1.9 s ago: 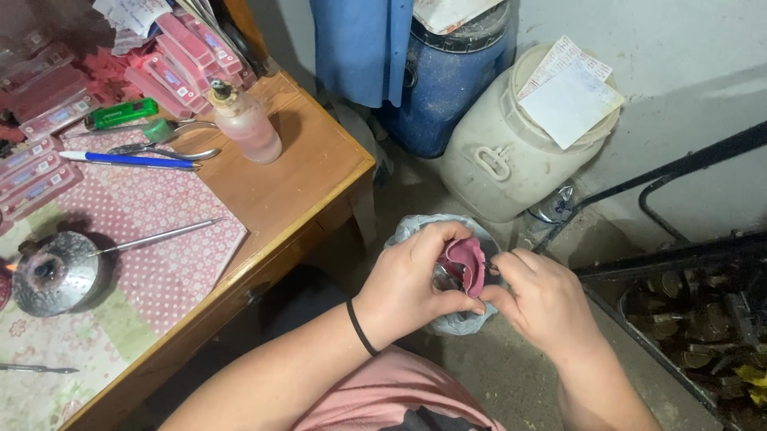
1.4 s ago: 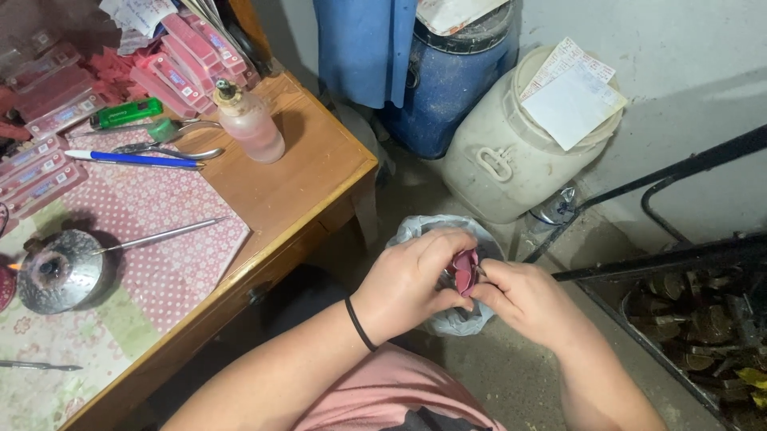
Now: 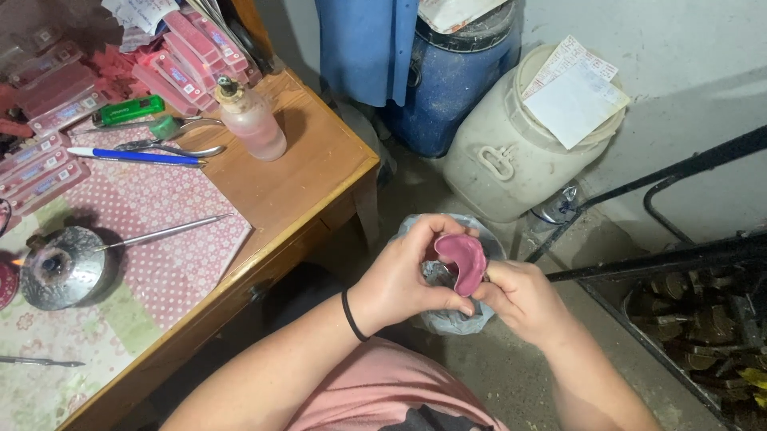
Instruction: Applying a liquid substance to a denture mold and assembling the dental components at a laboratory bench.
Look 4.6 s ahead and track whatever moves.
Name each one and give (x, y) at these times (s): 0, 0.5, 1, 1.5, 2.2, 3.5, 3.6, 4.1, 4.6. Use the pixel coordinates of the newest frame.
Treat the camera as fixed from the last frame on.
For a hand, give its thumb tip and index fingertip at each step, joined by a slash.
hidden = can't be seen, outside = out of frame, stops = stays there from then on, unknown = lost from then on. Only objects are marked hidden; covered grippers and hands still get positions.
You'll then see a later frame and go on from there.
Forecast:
pink wax upper denture: (464, 261) (463, 262) (463, 267) (462, 265) (485, 271) (479, 291) (478, 291) (473, 294) (463, 288)
flat metal wax knife: hidden hidden (505, 273) (533, 257) (545, 273) hidden hidden hidden hidden
left hand: (481, 316)/(465, 227) (479, 311)/(457, 231) (480, 309)/(466, 237) (483, 308)/(465, 233) (483, 300)/(488, 257) (485, 331)/(461, 309) (485, 331)/(460, 309) (473, 328)/(448, 307) (462, 318)/(442, 303)
right hand: (469, 287)/(490, 301) (472, 289)/(487, 297) (498, 267)/(492, 275) (503, 261)/(529, 288) (510, 265)/(504, 282) (483, 294)/(486, 258) (485, 295)/(485, 260) (482, 303)/(480, 261) (477, 292)/(472, 263)

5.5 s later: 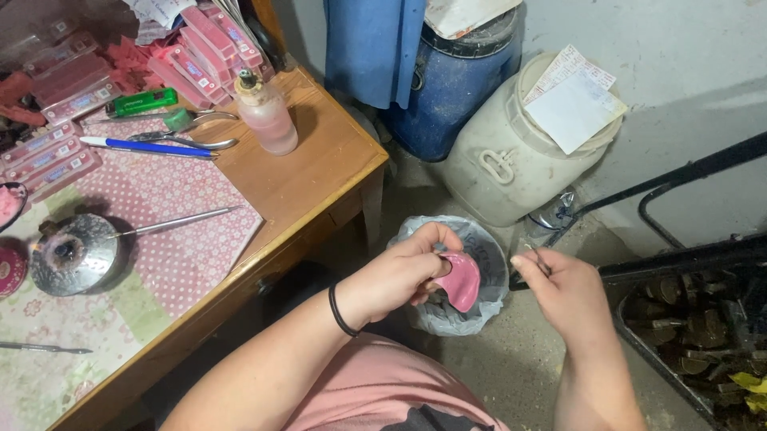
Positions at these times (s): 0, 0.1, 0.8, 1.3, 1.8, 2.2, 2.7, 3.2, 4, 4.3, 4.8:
pink wax upper denture: (459, 280) (461, 285) (471, 263) (468, 271) (470, 271) (469, 277) (464, 268) (452, 265) (429, 289) (350, 284) (18, 396)
flat metal wax knife: (538, 259) (535, 260) (512, 275) (501, 277) (495, 278) (491, 285) (516, 272) (541, 261) (488, 316) (489, 265) (172, 218)
left hand: (442, 271)/(461, 252) (447, 273)/(465, 258) (471, 307)/(472, 224) (464, 316)/(474, 230) (468, 314)/(475, 232) (469, 314)/(481, 239) (448, 296)/(473, 230) (441, 292)/(474, 232) (436, 338)/(445, 254) (338, 323)/(350, 265) outside/(41, 355)
right hand: (517, 260)/(520, 259) (507, 268)/(494, 273) (498, 280)/(478, 286) (486, 304)/(502, 284) (477, 296)/(513, 296) (479, 296)/(486, 302) (504, 283)/(486, 301) (525, 272)/(522, 235) (450, 317)/(457, 310) (475, 259)/(491, 275) (234, 201)/(225, 198)

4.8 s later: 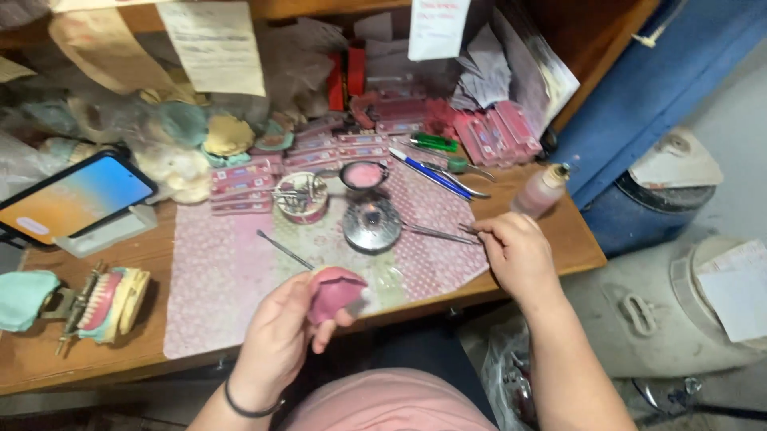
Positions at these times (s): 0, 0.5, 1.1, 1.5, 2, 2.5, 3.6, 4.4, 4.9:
pink wax upper denture: (334, 295) (294, 247) (299, 244) (300, 246) (304, 247) (299, 252) (286, 253) (297, 250) (297, 252)
alcohol torch bottle with pink liquid: (539, 193) (543, 191) (369, 275) (347, 275) (345, 276) (347, 276) (356, 277) (334, 286) (361, 278)
left hand: (305, 280)/(347, 274) (287, 272)/(299, 247) (293, 277)/(289, 251) (292, 279)/(291, 254) (293, 282)/(289, 252) (283, 281)/(287, 255) (257, 274)/(282, 253) (290, 282)/(289, 256) (292, 284)/(289, 255)
right hand: (485, 235)/(478, 230) (519, 199)/(562, 183) (350, 306)/(376, 248) (326, 301)/(352, 253) (327, 298)/(350, 254) (328, 299)/(351, 255) (339, 300)/(358, 257) (318, 311)/(339, 261) (343, 300)/(368, 254)

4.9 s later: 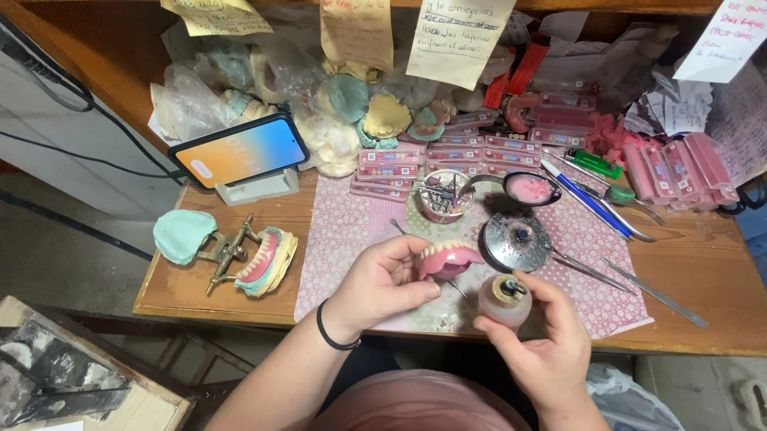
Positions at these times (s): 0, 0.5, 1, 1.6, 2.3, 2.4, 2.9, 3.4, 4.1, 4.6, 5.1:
pink wax upper denture: (448, 260) (426, 257) (429, 258) (421, 251) (435, 256) (434, 255) (432, 253) (438, 254) (437, 252) (428, 249) (423, 245)
alcohol torch bottle with pink liquid: (505, 302) (498, 303) (467, 303) (489, 302) (466, 298) (467, 298) (481, 298) (474, 301) (478, 300) (482, 304) (718, 259)
left hand: (438, 292)/(439, 260) (433, 277)/(424, 256) (435, 281)/(427, 261) (429, 271)/(424, 251) (436, 271)/(423, 271) (436, 272)/(420, 271) (435, 270)/(414, 268) (434, 266)/(433, 257) (439, 271)/(425, 262) (434, 271)/(412, 263) (420, 261)/(413, 248)
right hand: (481, 320)/(519, 279) (472, 322)/(513, 278) (445, 322)/(480, 279) (463, 322)/(505, 277) (442, 320)/(482, 276) (442, 319)/(483, 276) (459, 316)/(499, 274) (451, 321)/(491, 277) (455, 318)/(493, 277) (463, 321)/(496, 283) (687, 255)/(742, 250)

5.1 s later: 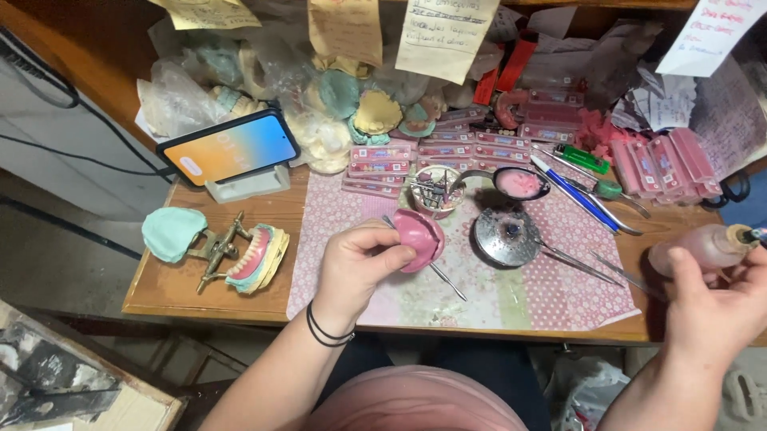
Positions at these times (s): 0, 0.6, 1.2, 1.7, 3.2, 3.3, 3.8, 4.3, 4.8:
pink wax upper denture: (417, 239) (414, 231) (340, 300) (320, 243) (238, 256) (239, 259) (223, 254) (195, 232) (272, 286)
alcohol torch bottle with pink liquid: (703, 250) (682, 244) hidden hidden hidden hidden hidden hidden hidden
articulator with dental casts and lower denture: (218, 250) (218, 250) (218, 250) (218, 250) (237, 276) (237, 280) (235, 286) (253, 271) (277, 287)
left hand: (414, 255)/(407, 243) (413, 251)/(408, 233) (326, 319)/(327, 297) (159, 273)/(101, 227) (239, 286)/(201, 226) (231, 300)/(200, 227) (205, 277)/(215, 217) (171, 257)/(204, 204) (237, 337)/(250, 243)
right hand: (674, 247)/(727, 241) (671, 275)/(702, 277) (330, 363)/(337, 263) (304, 288)/(331, 206) (217, 302)/(238, 207) (221, 303)/(247, 195) (248, 327)/(272, 185) (297, 333)/(305, 218) (291, 341)/(303, 234)

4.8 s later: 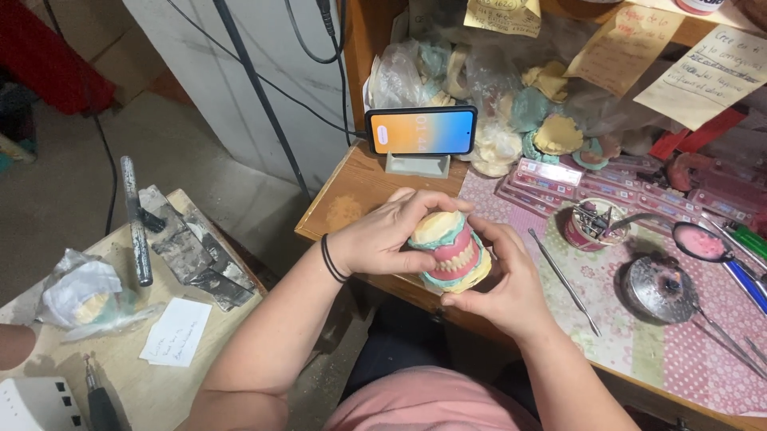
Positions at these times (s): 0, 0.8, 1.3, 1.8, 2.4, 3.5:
pink wax upper denture: (453, 249) (456, 242) (458, 251) (411, 239) (359, 229) (454, 254)
articulator with dental casts and lower denture: (448, 253) (457, 250) (456, 257) (410, 246) (361, 229) (448, 231)
left hand: (438, 277)/(458, 206) (453, 292)/(470, 212) (437, 284)/(477, 212) (394, 275)/(427, 201) (358, 261)/(365, 191) (436, 271)/(470, 228)
right hand: (441, 304)/(476, 217) (449, 294)/(489, 229) (463, 296)/(507, 236) (421, 276)/(456, 222) (290, 366)/(273, 347) (546, 297)/(550, 270)

